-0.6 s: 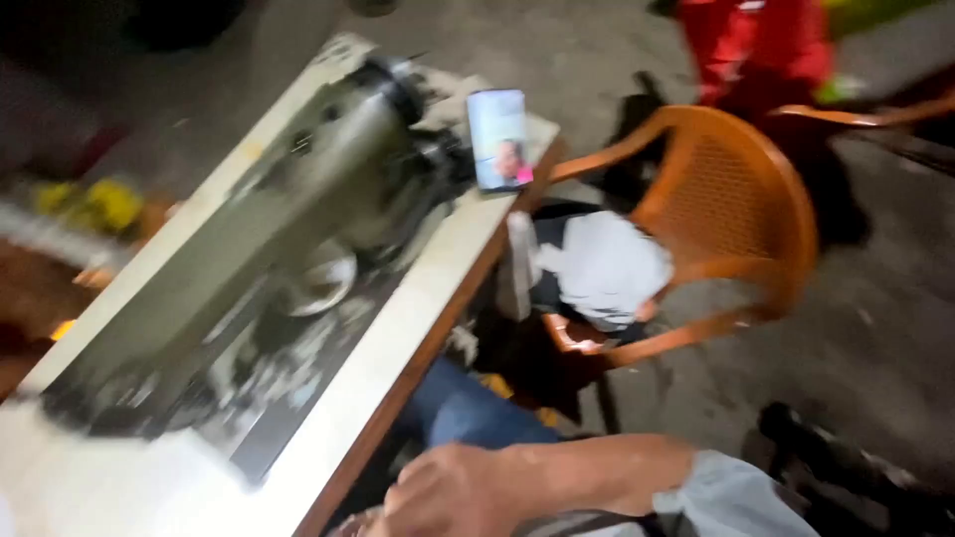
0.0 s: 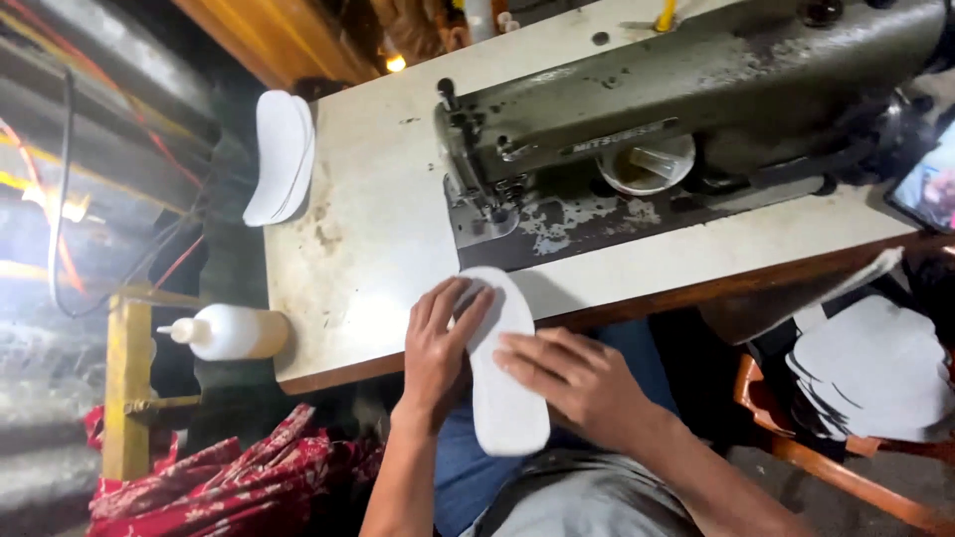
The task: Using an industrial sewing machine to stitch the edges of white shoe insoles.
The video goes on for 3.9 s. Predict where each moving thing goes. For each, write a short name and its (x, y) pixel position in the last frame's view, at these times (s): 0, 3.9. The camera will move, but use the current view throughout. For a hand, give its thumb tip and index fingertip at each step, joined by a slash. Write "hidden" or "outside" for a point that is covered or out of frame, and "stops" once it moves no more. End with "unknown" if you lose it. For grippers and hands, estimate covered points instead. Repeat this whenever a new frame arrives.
white shoe insole: (504, 362) (492, 282)
left hand: (481, 315)/(486, 289) (473, 276)/(491, 238)
right hand: (528, 370)/(500, 355) outside

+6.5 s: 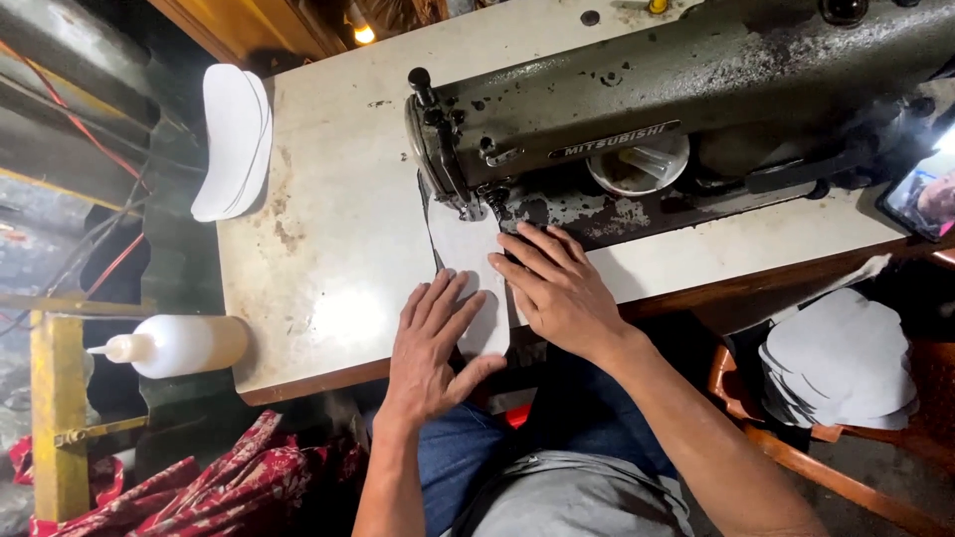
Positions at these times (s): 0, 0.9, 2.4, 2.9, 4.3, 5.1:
white shoe insole: (473, 276) (470, 257) (466, 232) (464, 224) (455, 227) (452, 225)
left hand: (514, 364)/(486, 293) (503, 339)/(470, 274) (491, 302)/(462, 249) (489, 289)/(458, 237) (478, 249)/(452, 203) (466, 244)/(447, 210)
right hand: (511, 279)/(488, 256) (500, 271)/(492, 249) (501, 273)/(493, 259) (502, 272)/(492, 259) (480, 266)/(478, 238) (480, 267)/(476, 237)

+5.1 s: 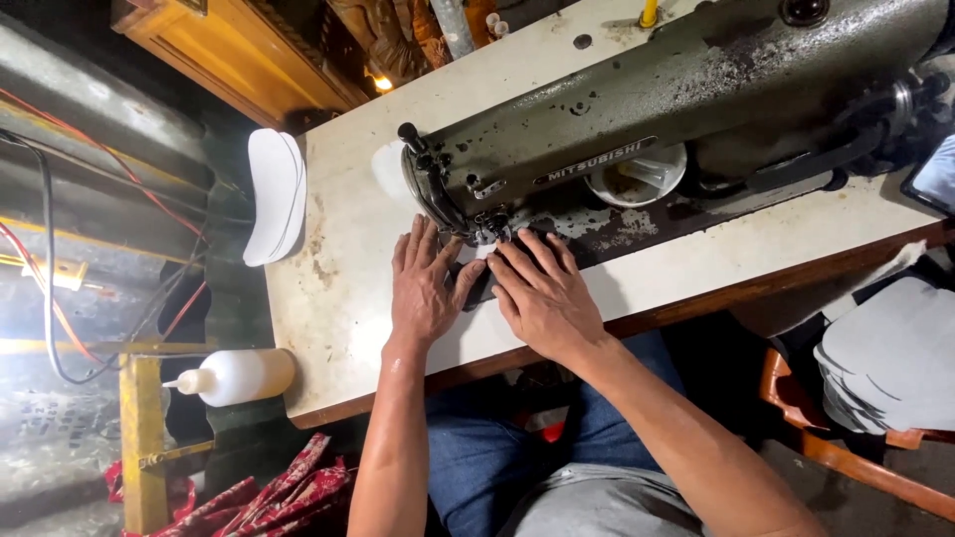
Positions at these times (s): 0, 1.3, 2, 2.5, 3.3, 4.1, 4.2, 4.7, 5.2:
white shoe insole: (467, 251) (478, 312) (487, 302) (482, 296) (481, 274) (475, 262) stops
left hand: (483, 267)/(464, 236) (492, 322)/(485, 296) (531, 374)/(516, 334) (531, 363)/(505, 323) (515, 344)/(490, 301) (498, 323)/(477, 282) (496, 321)/(476, 278) (493, 308)/(472, 268) (492, 294)/(470, 256)
right hand: (494, 288)/(489, 260) (500, 287)/(497, 261) (512, 283)/(500, 262) (512, 283)/(497, 266) (514, 282)/(498, 265) (506, 280)/(500, 264) stops

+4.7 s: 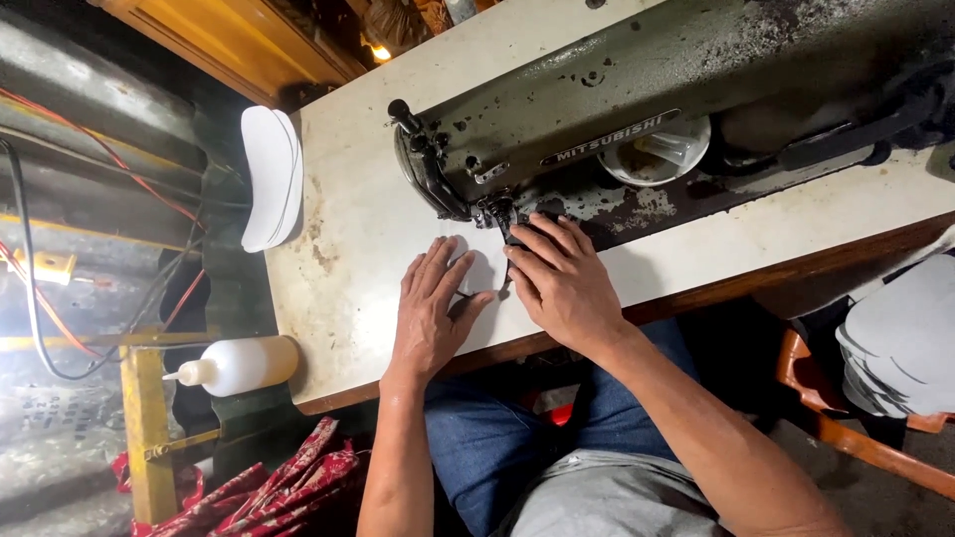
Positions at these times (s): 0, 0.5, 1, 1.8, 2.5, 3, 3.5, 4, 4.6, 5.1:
white shoe insole: (475, 239) (477, 243) (475, 239) (459, 229) (409, 213) (420, 262) (450, 280) (466, 296) (482, 297) (483, 292)
left hand: (497, 296)/(475, 254) (496, 281)/(472, 242) (490, 268)/(470, 231) (490, 256)/(464, 224) (489, 266)/(464, 236) (492, 282)/(466, 254) (482, 302)/(456, 270) (481, 349)/(466, 318) (511, 370)/(492, 340) (506, 364)/(488, 338)

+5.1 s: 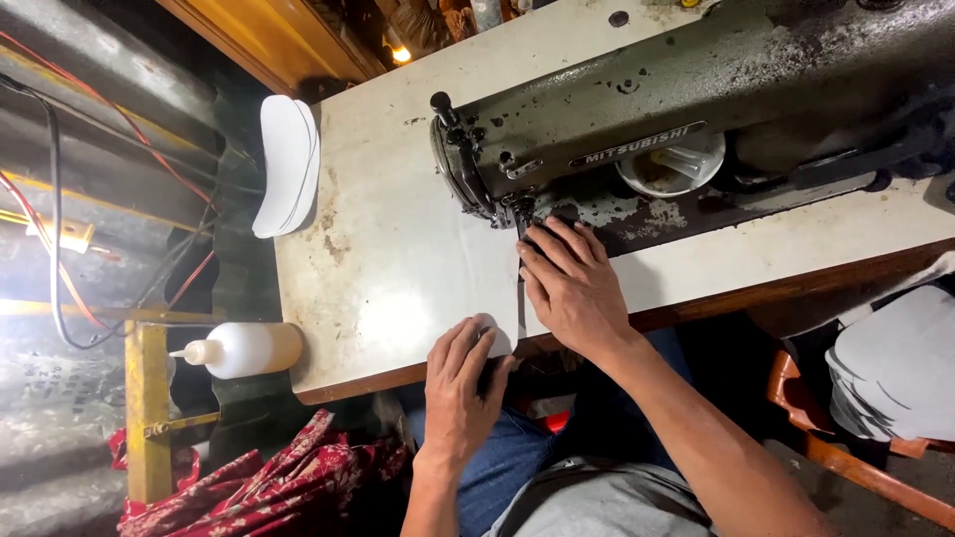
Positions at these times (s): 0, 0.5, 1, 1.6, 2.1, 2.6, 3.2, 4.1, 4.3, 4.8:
white shoe insole: (492, 288) (495, 276) (499, 265) (494, 253) (493, 247) (498, 246) (497, 239) (486, 235) (474, 228) (426, 206)
left hand: (510, 359)/(495, 333) (505, 347)/(498, 326) (509, 330)/(501, 313) (504, 316)/(495, 296) (500, 305)/(493, 284) (498, 296)/(490, 267) (500, 280)/(485, 251) (495, 253)/(479, 222) (495, 252)/(478, 218) (504, 268)/(477, 228)
right hand: (527, 269)/(519, 247) (527, 268)/(521, 248) (523, 269)/(516, 250) (521, 268)/(514, 250) (529, 271)/(521, 247) (530, 272)/(525, 244) (522, 267)/(517, 243) (514, 271)/(513, 244) (509, 274)/(512, 246) (506, 279)/(509, 247)

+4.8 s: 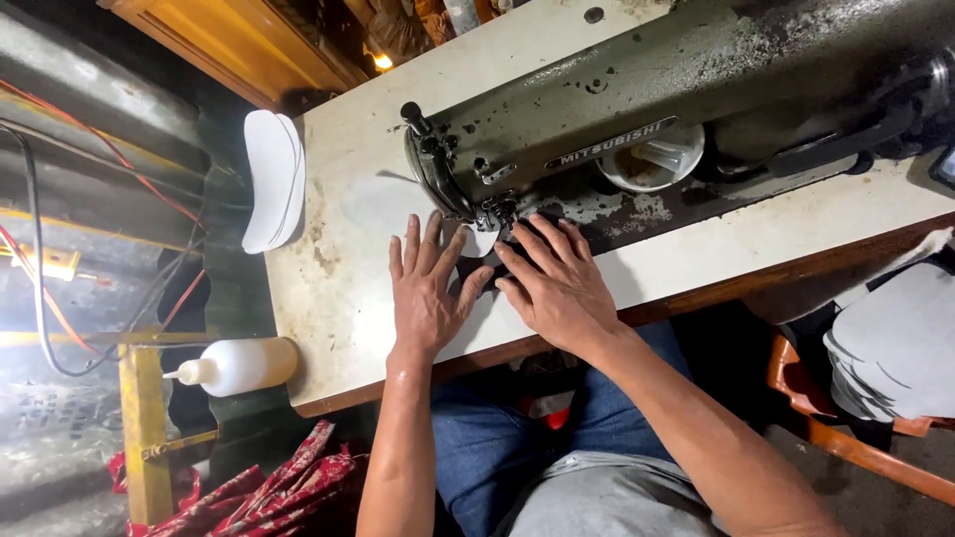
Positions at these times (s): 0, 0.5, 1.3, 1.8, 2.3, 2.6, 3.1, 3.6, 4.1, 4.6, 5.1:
white shoe insole: (413, 213) (414, 268) (493, 301) (503, 291) (497, 282) (494, 279) (498, 267) (490, 262) (482, 255) (483, 250) (477, 247)
left hand: (495, 271)/(466, 231) (473, 273)/(466, 246) (506, 317)/(504, 282) (545, 354)/(515, 305) (548, 356)/(512, 301) (541, 348)/(510, 299) (524, 339)/(504, 291) (510, 328)/(483, 279) (509, 312)/(476, 269) (499, 299)/(468, 260) (492, 285)/(463, 247)
right hand: (497, 282)/(499, 249) (500, 283)/(499, 251) (516, 275)/(514, 253) (514, 276)/(512, 246) (516, 275)/(513, 249) (517, 275)/(514, 249) (522, 273)/(520, 249) (522, 273)/(519, 248) (516, 272)/(514, 250) stops

